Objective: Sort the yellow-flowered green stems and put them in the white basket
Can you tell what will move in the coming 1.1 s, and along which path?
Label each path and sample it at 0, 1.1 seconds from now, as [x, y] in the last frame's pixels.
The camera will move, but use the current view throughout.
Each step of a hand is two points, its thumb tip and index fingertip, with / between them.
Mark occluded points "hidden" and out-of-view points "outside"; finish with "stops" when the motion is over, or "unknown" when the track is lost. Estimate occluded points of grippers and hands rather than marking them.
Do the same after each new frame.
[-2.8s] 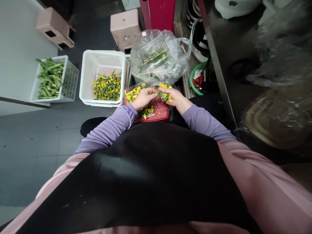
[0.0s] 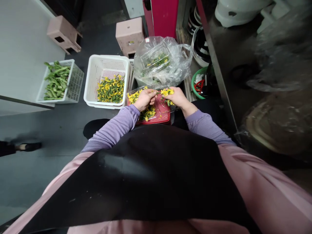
left hand: [158, 90]/[157, 94] [161, 98]/[163, 92]

